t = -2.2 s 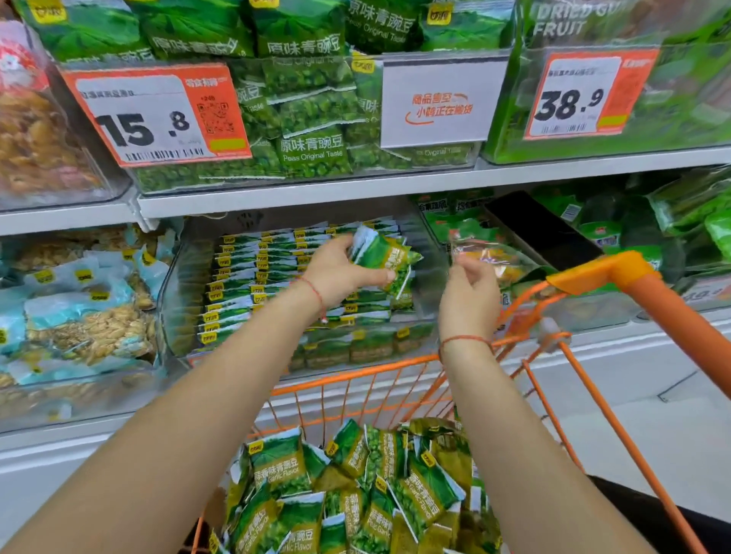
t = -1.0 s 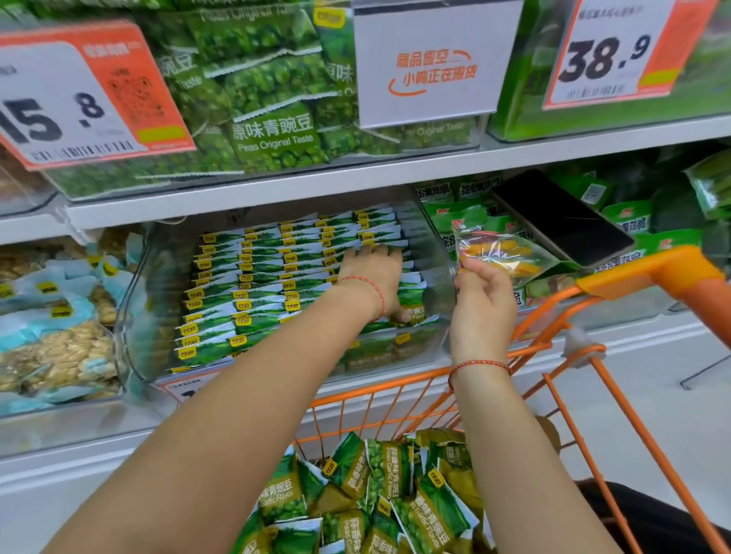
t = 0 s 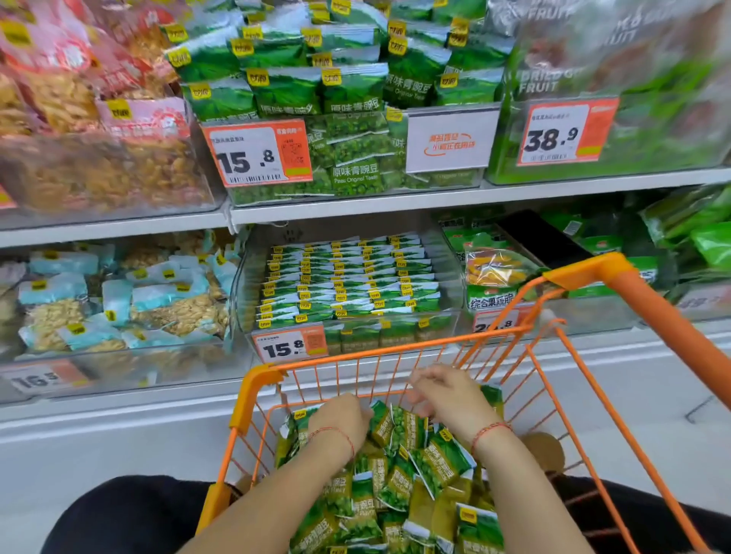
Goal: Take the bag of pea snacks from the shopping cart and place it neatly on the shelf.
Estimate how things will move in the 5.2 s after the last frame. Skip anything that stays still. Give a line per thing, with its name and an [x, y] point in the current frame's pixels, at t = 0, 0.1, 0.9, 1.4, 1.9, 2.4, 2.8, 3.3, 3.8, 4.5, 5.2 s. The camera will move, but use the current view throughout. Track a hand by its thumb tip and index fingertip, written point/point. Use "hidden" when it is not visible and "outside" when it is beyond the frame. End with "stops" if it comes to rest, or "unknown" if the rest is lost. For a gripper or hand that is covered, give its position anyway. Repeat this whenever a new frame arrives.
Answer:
green pea snack packet: hidden hidden [399, 349] [429, 290] [436, 305] [438, 307] [437, 310] [426, 303] stops
bunch of green pea snack packets: hidden hidden hidden hidden hidden hidden hidden hidden hidden [407, 446] [379, 419]
left hand: [365, 408]/[357, 432] [363, 406]/[354, 426] [395, 353]/[390, 356] [425, 283]/[417, 268] [413, 301]/[416, 308] [416, 298]/[417, 298] [415, 299]/[415, 302] [446, 315]/[441, 312] [404, 440]/[395, 440] [388, 467]/[383, 457] [364, 379]/[369, 361]
right hand: [412, 374]/[405, 383] [421, 383]/[415, 388] [406, 318]/[414, 329] [462, 284]/[462, 284] [461, 284]/[467, 269] [457, 286]/[466, 270] [460, 283]/[467, 268] [456, 286]/[466, 271] [434, 417]/[453, 424] [415, 460]/[433, 450] [401, 364]/[406, 386]

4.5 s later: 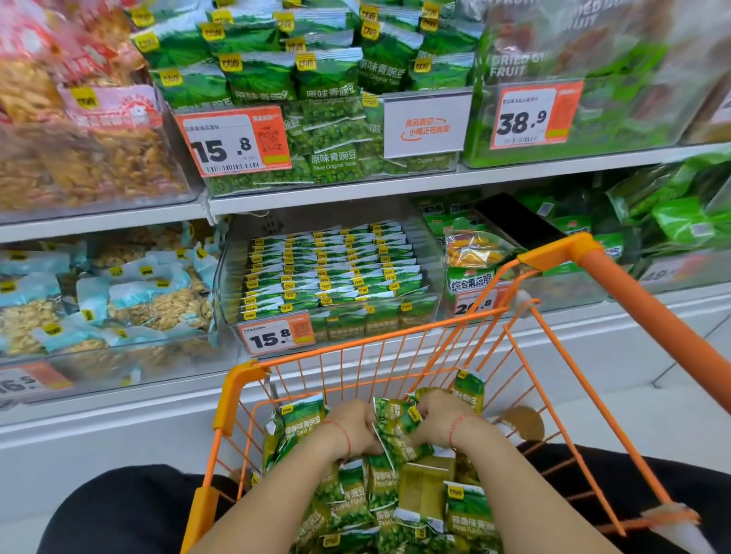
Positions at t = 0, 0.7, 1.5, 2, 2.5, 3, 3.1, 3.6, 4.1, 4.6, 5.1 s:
bunch of green pea snack packets: [396, 425] [367, 399] [386, 404] [399, 395] [359, 395] [364, 387] [363, 382] [362, 368] [298, 284] [270, 237] [263, 227]
left hand: [379, 446]/[374, 436] [352, 363]/[356, 345] [319, 407]/[290, 412] [347, 427]/[334, 412] [346, 393]/[323, 403] [355, 393]/[351, 379] [352, 387]/[338, 366] [361, 367]/[335, 346] [257, 268]/[271, 292] [236, 271]/[226, 250] [237, 268]/[229, 249]
right hand: [404, 438]/[421, 427] [387, 346]/[393, 368] [371, 401]/[400, 372] [383, 388]/[413, 367] [374, 377]/[361, 379] [370, 367]/[375, 357] [371, 347]/[371, 349] [346, 366]/[379, 326] [298, 294]/[306, 273] [256, 238]/[286, 224] [252, 232]/[282, 213]

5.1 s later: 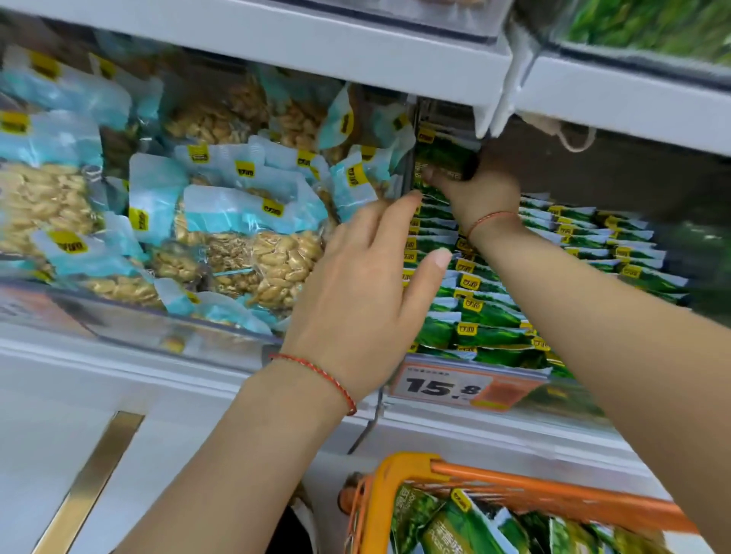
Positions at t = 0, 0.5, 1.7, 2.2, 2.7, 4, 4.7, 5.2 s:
left hand: [445, 243]/[419, 190] [443, 251]/[419, 189] outside outside/[427, 526] outside outside outside outside/[668, 457]
right hand: [423, 159]/[471, 140] [447, 163]/[466, 167] outside outside/[407, 541] outside outside/[706, 539] outside/[639, 530] outside/[675, 467]

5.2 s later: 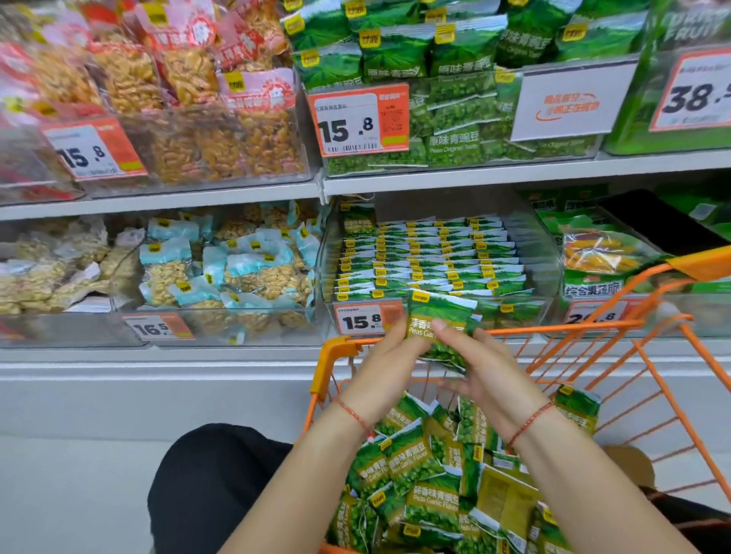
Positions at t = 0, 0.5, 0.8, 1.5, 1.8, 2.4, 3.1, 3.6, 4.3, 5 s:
bunch of green pea snack packets: [441, 328] [399, 245] [376, 236] [358, 231] stops
bunch of green pea snack packets: hidden hidden hidden hidden hidden hidden hidden hidden [463, 404] [482, 408]
left hand: [440, 332]/[419, 301] [344, 257]/[335, 231] [327, 248]/[326, 235] [316, 235]/[317, 226] [313, 237]/[314, 227] [314, 239]/[314, 227] [300, 252]/[303, 236] [360, 421]/[365, 430] [394, 458]/[372, 433] [401, 404]/[397, 417]
right hand: [429, 321]/[458, 319] [378, 246]/[417, 232] [362, 237]/[393, 222] [349, 236]/[362, 234] [368, 236]/[386, 217] [357, 232]/[362, 209] [380, 239]/[392, 223] [400, 422]/[437, 442] [461, 397]/[474, 364] [471, 412]/[497, 369]

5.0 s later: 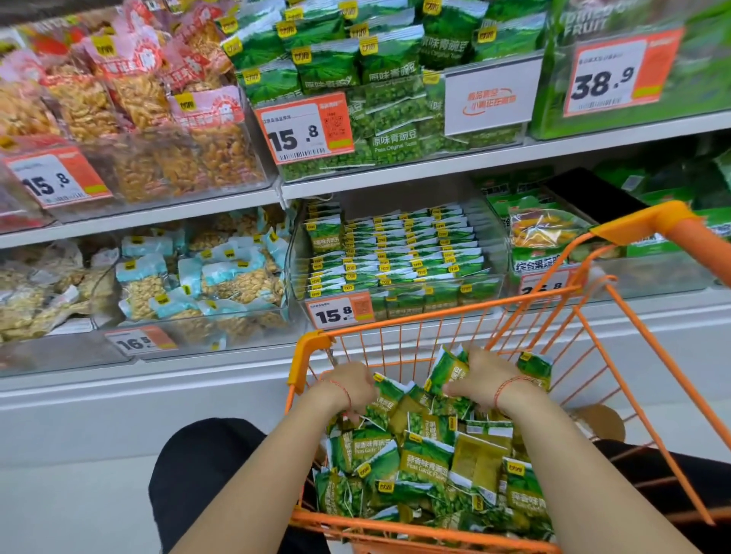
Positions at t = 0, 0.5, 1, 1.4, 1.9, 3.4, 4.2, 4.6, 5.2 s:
bunch of green pea snack packets: [449, 380] [446, 365] [420, 331] [419, 328] [412, 326] [328, 244] [323, 252] [326, 252] [331, 254]
left hand: [376, 386]/[372, 398] [400, 407]/[388, 390] [411, 335]/[409, 344] [410, 323]/[393, 317] [401, 305]/[377, 291] [237, 238]/[245, 229] [248, 241]/[260, 234] [255, 247]/[267, 241] [254, 248]/[266, 242]
right hand: [437, 385]/[461, 345] [436, 362]/[465, 335] [424, 329]/[423, 320] [410, 323]/[444, 308] [407, 311]/[423, 294] [319, 247]/[342, 236] [320, 253]/[335, 253] [324, 256]/[331, 226] [328, 252]/[344, 233]

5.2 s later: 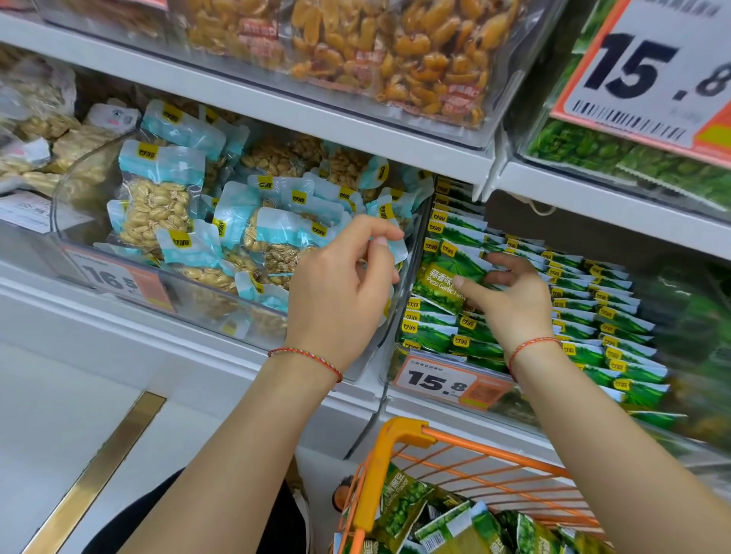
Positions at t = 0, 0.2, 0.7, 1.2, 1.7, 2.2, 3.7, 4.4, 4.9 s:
left hand: [377, 236]/[401, 235] [377, 237]/[403, 236] [380, 249]/[406, 248] [474, 374]/[513, 387] outside outside [505, 535]/[479, 487] [530, 543]/[516, 508] outside/[574, 523]
right hand: [454, 272]/[483, 251] [450, 271]/[480, 244] [471, 277]/[507, 251] [547, 362]/[540, 348] outside outside outside outside/[582, 552] outside/[570, 520]

